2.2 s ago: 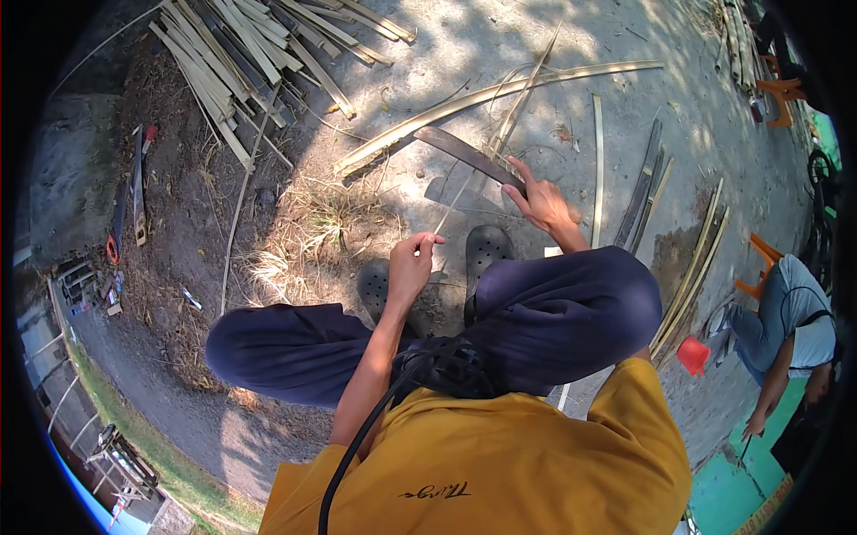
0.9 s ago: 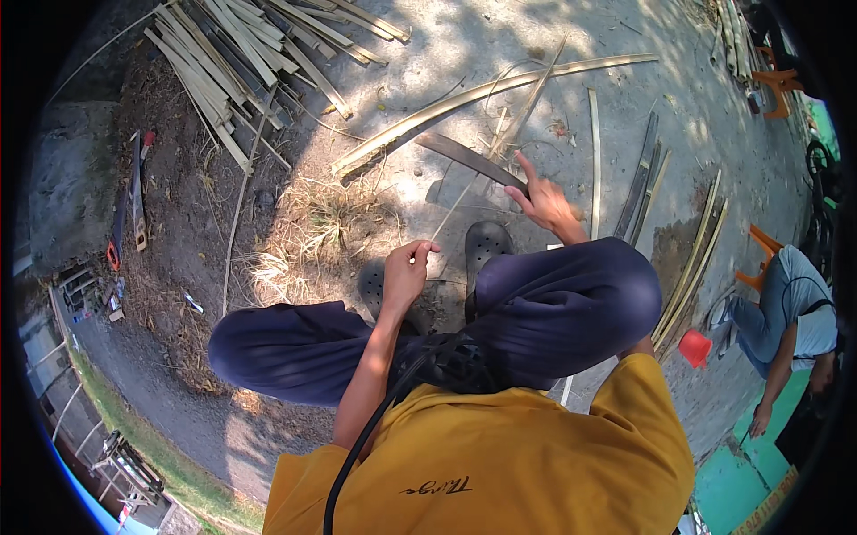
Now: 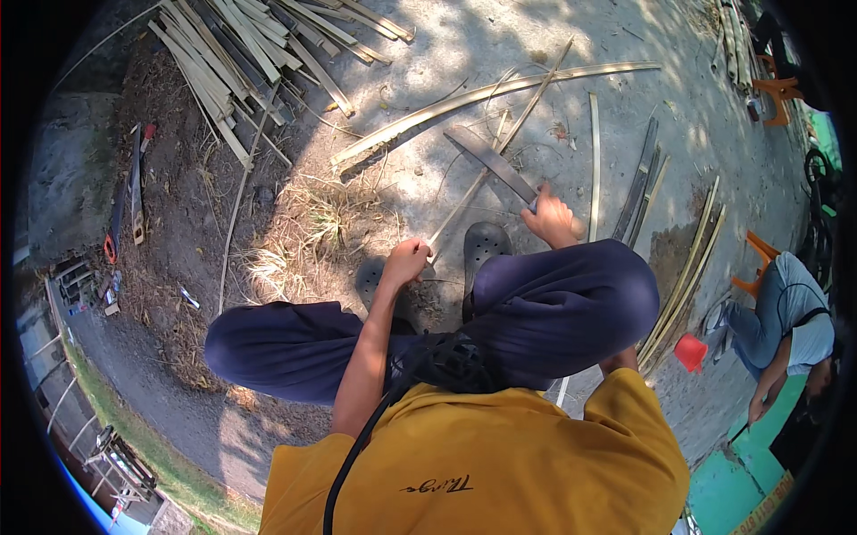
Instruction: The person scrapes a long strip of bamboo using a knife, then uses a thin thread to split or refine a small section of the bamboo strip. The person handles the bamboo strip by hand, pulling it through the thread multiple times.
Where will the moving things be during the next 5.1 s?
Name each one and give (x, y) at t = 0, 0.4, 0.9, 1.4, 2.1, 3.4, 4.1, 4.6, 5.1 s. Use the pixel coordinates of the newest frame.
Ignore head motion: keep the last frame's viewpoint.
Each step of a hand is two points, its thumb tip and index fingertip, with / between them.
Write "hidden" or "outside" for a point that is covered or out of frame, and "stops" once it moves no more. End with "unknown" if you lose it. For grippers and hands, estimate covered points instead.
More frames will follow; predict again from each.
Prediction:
machete knife with wooden handle: (501, 167) (507, 166) (518, 183) (472, 194) (467, 183) (481, 176) (486, 163) (476, 177) (462, 186)
thin bamboo strip: (503, 144) (497, 140) (508, 126) (512, 132) (511, 128) (522, 127) (520, 127) (521, 128) (513, 126)
left hand: (424, 242)/(427, 253) (439, 237)/(422, 233) (461, 192)/(458, 200) (466, 200)/(471, 213) (464, 193)/(465, 207) (474, 194)/(477, 210) (475, 202)/(477, 215) (467, 196)/(468, 209) (465, 192)/(466, 205)
right hand: (524, 210)/(540, 182) (523, 211)/(528, 212) (538, 226)/(539, 242) (495, 212)/(512, 214) (492, 202)/(512, 200) (502, 197)/(519, 199) (504, 191)/(519, 196) (499, 197)/(518, 199) (488, 205)/(506, 203)

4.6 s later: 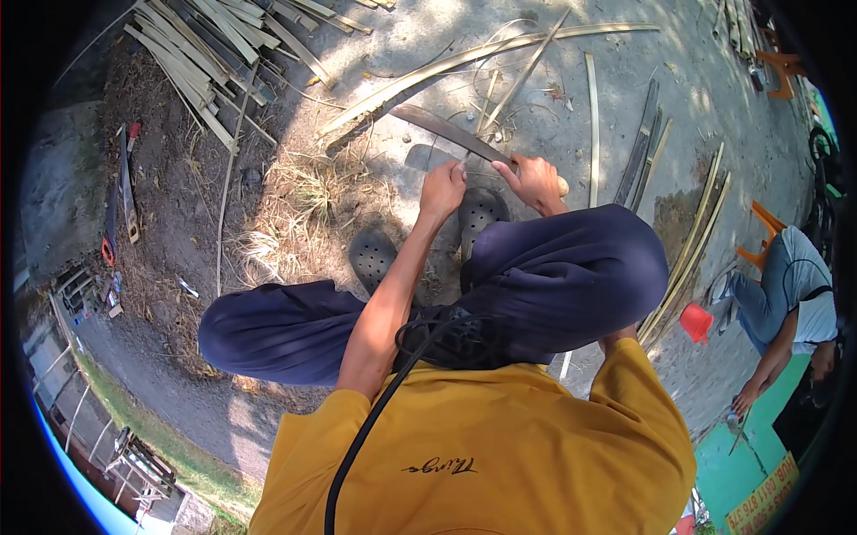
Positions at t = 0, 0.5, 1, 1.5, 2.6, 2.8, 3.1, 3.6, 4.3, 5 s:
machete knife with wooden handle: (469, 142) (454, 151) (494, 106) (476, 132) (475, 140) (483, 119) (502, 100) (473, 143) (474, 128) (532, 134)
thin bamboo strip: (514, 90) (506, 88) (512, 99) (512, 91) (516, 87) (518, 92) (518, 97) (507, 95) (508, 104) (440, 126)
left hand: (460, 162)/(461, 175) (457, 157)/(459, 171) (462, 168)/(465, 181) (461, 160)/(464, 173) (463, 160)/(466, 173) (469, 159)/(472, 172) (464, 167)/(464, 181) (453, 165)/(454, 181) (440, 175)/(438, 191) (442, 136)/(426, 120)
right hand: (494, 162)/(514, 163) (482, 170)/(502, 168) (518, 134)/(534, 148) (497, 159)/(518, 163) (500, 161)/(517, 162) (510, 147)/(525, 155) (522, 133)/(536, 141) (500, 168)/(517, 175) (498, 148)/(516, 154) (533, 174)/(532, 193)

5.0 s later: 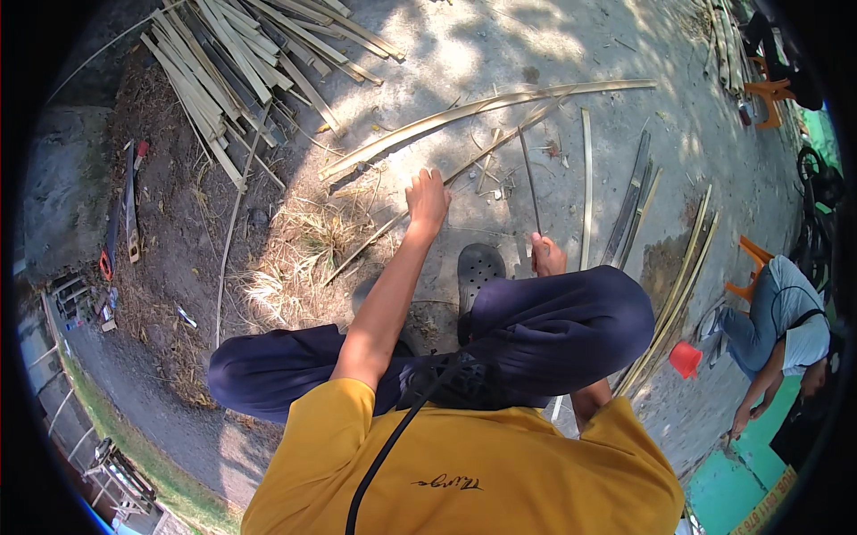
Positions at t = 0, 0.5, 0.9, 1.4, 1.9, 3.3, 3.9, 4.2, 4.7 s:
machete knife with wooden handle: (533, 191) (491, 194) (475, 189) (485, 164) (475, 162) (461, 186) (472, 177) (553, 154) (552, 151)
thin bamboo strip: (447, 181) (467, 193) (464, 199) (459, 213) (434, 211) (395, 230) (368, 236) (264, 273) (297, 196)
left hand: (449, 190)/(434, 174) (468, 189)/(465, 197) (460, 199)/(459, 214) (458, 204)/(456, 220) (436, 205)/(433, 221) (386, 227)/(379, 243) (348, 241)/(338, 256) (226, 297)/(222, 314) (278, 217)/(278, 231)
right hand: (532, 230)/(531, 248) (511, 225)/(519, 231) (495, 210)/(510, 216) (504, 196)/(517, 202) (497, 194)/(511, 199) (490, 205)/(504, 210) (500, 201)/(514, 206) (561, 188)/(569, 198) (560, 188)/(566, 194)

